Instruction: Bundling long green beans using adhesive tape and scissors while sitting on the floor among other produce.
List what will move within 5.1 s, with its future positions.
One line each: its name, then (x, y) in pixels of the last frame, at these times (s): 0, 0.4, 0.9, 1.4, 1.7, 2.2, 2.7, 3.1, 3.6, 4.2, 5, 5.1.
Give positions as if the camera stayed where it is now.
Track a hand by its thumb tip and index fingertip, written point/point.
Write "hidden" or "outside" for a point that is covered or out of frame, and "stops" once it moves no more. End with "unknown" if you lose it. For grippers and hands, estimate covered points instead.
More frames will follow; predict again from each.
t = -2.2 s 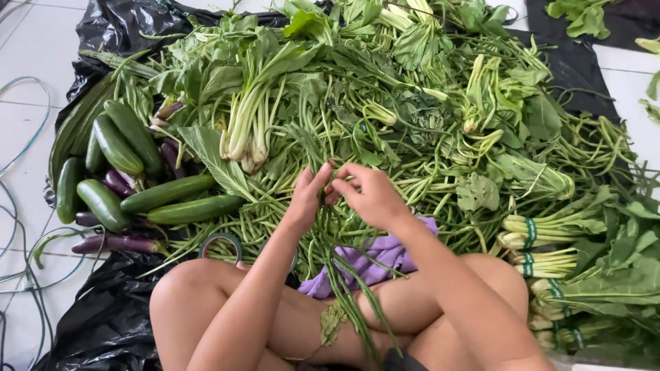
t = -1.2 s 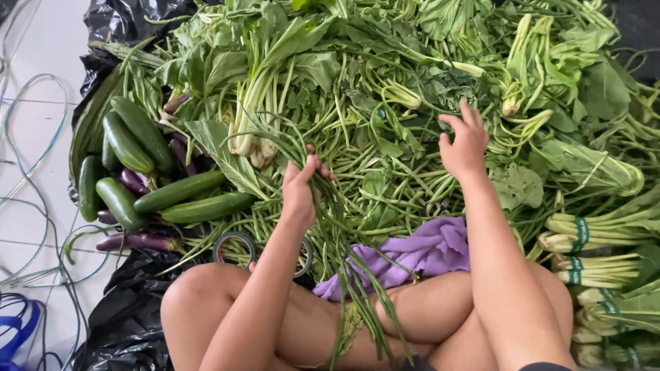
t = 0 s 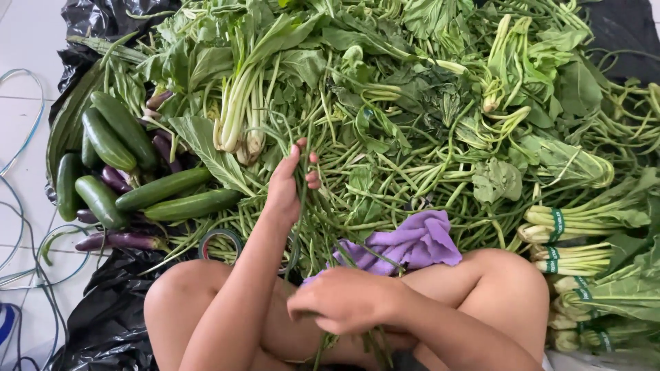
bunch of long green beans: (312, 211) (307, 214) (314, 199) (330, 198) (336, 199) (326, 209) (329, 210) (329, 213) (328, 211) (338, 216) (305, 183) (305, 183)
left hand: (291, 147)/(302, 145) (268, 142)/(284, 142) (275, 146)/(293, 150) (309, 160)/(319, 155) (316, 165)/(322, 153) (321, 160)/(327, 154) (321, 163)/(321, 149) (325, 168)/(323, 155) (323, 164)/(328, 153) (336, 169)/(340, 169) (215, 129)/(227, 133) (203, 130)/(218, 134)
right hand: (322, 322)/(305, 318) (325, 282)/(346, 264) (313, 214)/(322, 193) (329, 187)/(334, 200) (338, 174)/(348, 169) (329, 187)/(327, 166) (337, 183)/(339, 181) (354, 171)/(349, 173) (337, 178)/(338, 180) (349, 154)/(346, 144) (312, 203)/(317, 206) (316, 204)/(318, 210)

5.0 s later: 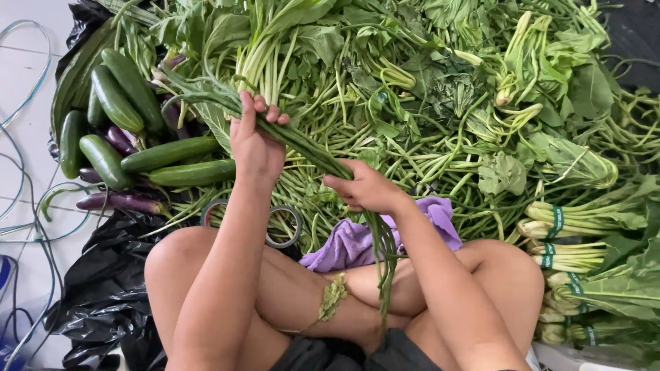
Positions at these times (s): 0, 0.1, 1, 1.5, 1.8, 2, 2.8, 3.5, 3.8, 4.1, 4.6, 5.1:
bunch of long green beans: (322, 158) (322, 157) (398, 161) (431, 159) (463, 156) (447, 153) (345, 189) (133, 136) (124, 133) (132, 121) (338, 180) (360, 190)
green printed tape roll: (280, 226) (280, 226) (280, 226) (280, 226) (280, 226) (280, 226) (280, 226) (280, 226) (281, 227) (332, 179) (413, 184) (412, 233)
left hand: (238, 94)/(249, 99) (227, 93)/(241, 99) (405, 190)/(396, 186) (413, 209)/(419, 179) (337, 150)/(353, 145) (360, 164)/(361, 125) (366, 225)/(371, 218) (143, 101)/(151, 88) (156, 101)/(135, 80) (172, 96)/(162, 81) (368, 165)/(365, 164) (386, 200)/(391, 181)
right hand: (326, 179)/(329, 182) (331, 179)/(332, 186) (421, 130)/(397, 141) (436, 127)/(426, 132) (484, 114)/(477, 122) (427, 125)/(432, 132) (337, 203)/(339, 172) (302, 236)/(292, 229) (293, 250)/(286, 238) (329, 181)/(332, 183) (442, 182)/(418, 154) (410, 198)/(410, 217)

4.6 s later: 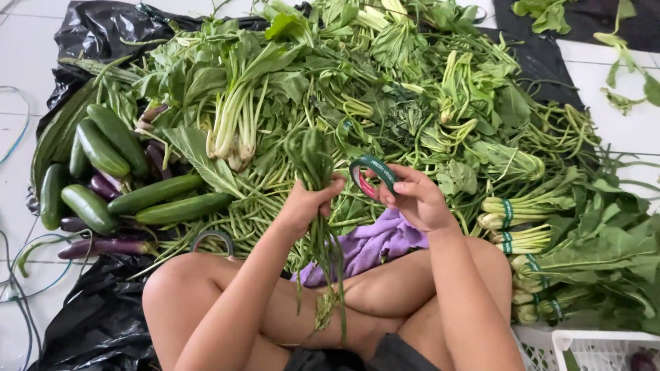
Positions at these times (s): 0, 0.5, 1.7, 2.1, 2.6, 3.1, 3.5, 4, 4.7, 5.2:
bunch of long green beans: (316, 196) (337, 207) (324, 202) (321, 186) (325, 182) (319, 213) (329, 216) (337, 215) (344, 192) (344, 192)
green printed tape roll: (372, 178) (379, 225) (373, 205) (372, 160) (367, 146) (383, 149) (394, 149) (404, 155) (400, 143) (372, 127)
left hand: (340, 180)/(337, 181) (358, 206)/(361, 192) (347, 209)/(355, 196) (343, 195)/(346, 184) (343, 188)/(341, 185) (329, 213)/(314, 206) (334, 218)/(313, 199) (339, 202)/(317, 177) (364, 189)/(367, 204) (324, 176)/(331, 196)
right hand: (401, 185)/(379, 166) (378, 201)/(380, 218) (374, 201)/(376, 212) (388, 195)/(371, 186) (359, 170)/(354, 176) (384, 153)/(378, 168) (393, 154)/(387, 175) (402, 161)/(399, 178) (382, 166)/(385, 182) (365, 201)/(358, 196)

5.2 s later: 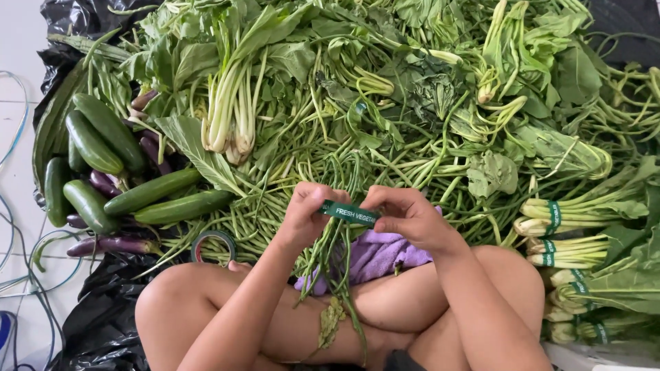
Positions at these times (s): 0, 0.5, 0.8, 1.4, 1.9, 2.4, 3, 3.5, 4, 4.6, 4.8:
green printed tape roll: (350, 213) (354, 210) (363, 219) (365, 215) (361, 215) (361, 214) (369, 219) (369, 223) (366, 221) (364, 230) (361, 220)
left hand: (323, 193)/(333, 214) (320, 190)/(333, 211) (356, 211)/(346, 231) (340, 201)/(358, 222) (349, 216)/(348, 231) (339, 227)/(347, 236) (359, 232)/(368, 235) (348, 235)/(377, 233) (349, 246)/(379, 236) (353, 256)/(380, 245) (352, 247)/(380, 214)
right hand: (373, 227)/(365, 217) (386, 215)/(378, 224) (373, 223)/(379, 228) (392, 204)/(373, 211) (381, 204)/(370, 205) (378, 205)/(368, 205) (382, 202)/(369, 207) (383, 205)/(369, 209) (384, 202)/(369, 206) (381, 207)/(368, 212) (374, 190)/(366, 187)

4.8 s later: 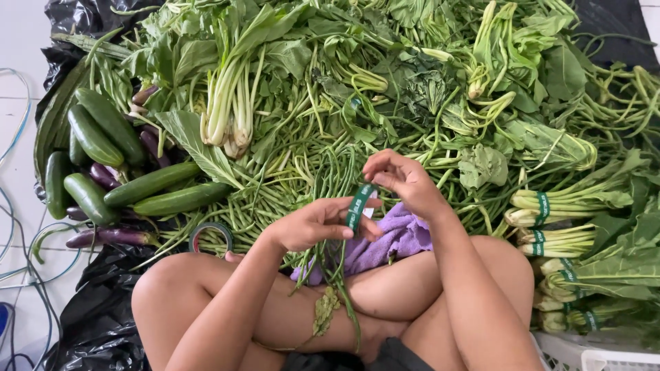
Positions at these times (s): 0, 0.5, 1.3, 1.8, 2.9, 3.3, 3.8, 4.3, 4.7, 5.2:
green printed tape roll: (360, 208) (338, 189) (333, 176) (328, 163) (346, 176) (328, 176) (344, 181) (336, 166) (345, 202) (352, 250)
left hand: (350, 234)/(378, 202) (354, 216)/(358, 186) (352, 202)/(349, 191) (342, 181)/(337, 176) (362, 195)/(349, 188) (347, 177)/(332, 181) (350, 185)/(344, 187) (344, 173)/(341, 178) (355, 206)/(336, 208) (359, 277)/(380, 186)
right hand: (372, 178)/(364, 176) (354, 190)/(352, 182) (359, 181)/(361, 185) (392, 173)/(394, 163) (377, 167)/(372, 170) (379, 160)/(384, 168) (412, 154)/(414, 162) (438, 150)/(441, 159) (429, 151)/(438, 156) (399, 176)/(423, 131)

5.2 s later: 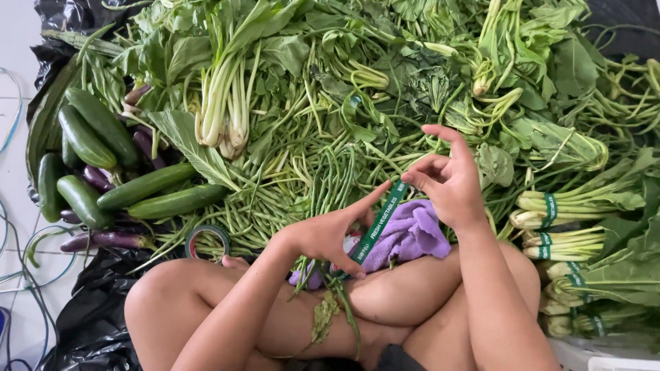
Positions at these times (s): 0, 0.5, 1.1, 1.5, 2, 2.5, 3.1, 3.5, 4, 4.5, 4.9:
green printed tape roll: (353, 253) (351, 255) (348, 235) (347, 236) (344, 236) (341, 227) (345, 232) (350, 235) (349, 236) (348, 235) (348, 231)
small metal scissors: hidden hidden (412, 195) (419, 194) (435, 217) (411, 219) (398, 226) (393, 229) stops
left hand: (360, 280)/(381, 186) (358, 289)/(380, 185) (363, 263)/(350, 155) (362, 263)/(347, 150) (360, 258)/(338, 140) (354, 250)/(332, 146) (362, 255)/(350, 156) (365, 259)/(357, 160) (366, 256)/(357, 160) (365, 256)/(356, 161) (368, 248)/(351, 157)
right hand: (401, 177)/(426, 130) (411, 162)/(416, 143) (415, 190)/(427, 196) (420, 198)/(440, 189) (450, 225)/(436, 217) (413, 229)/(400, 207) (411, 243)/(398, 227) (408, 246)/(393, 229) (410, 238)/(390, 227) stops

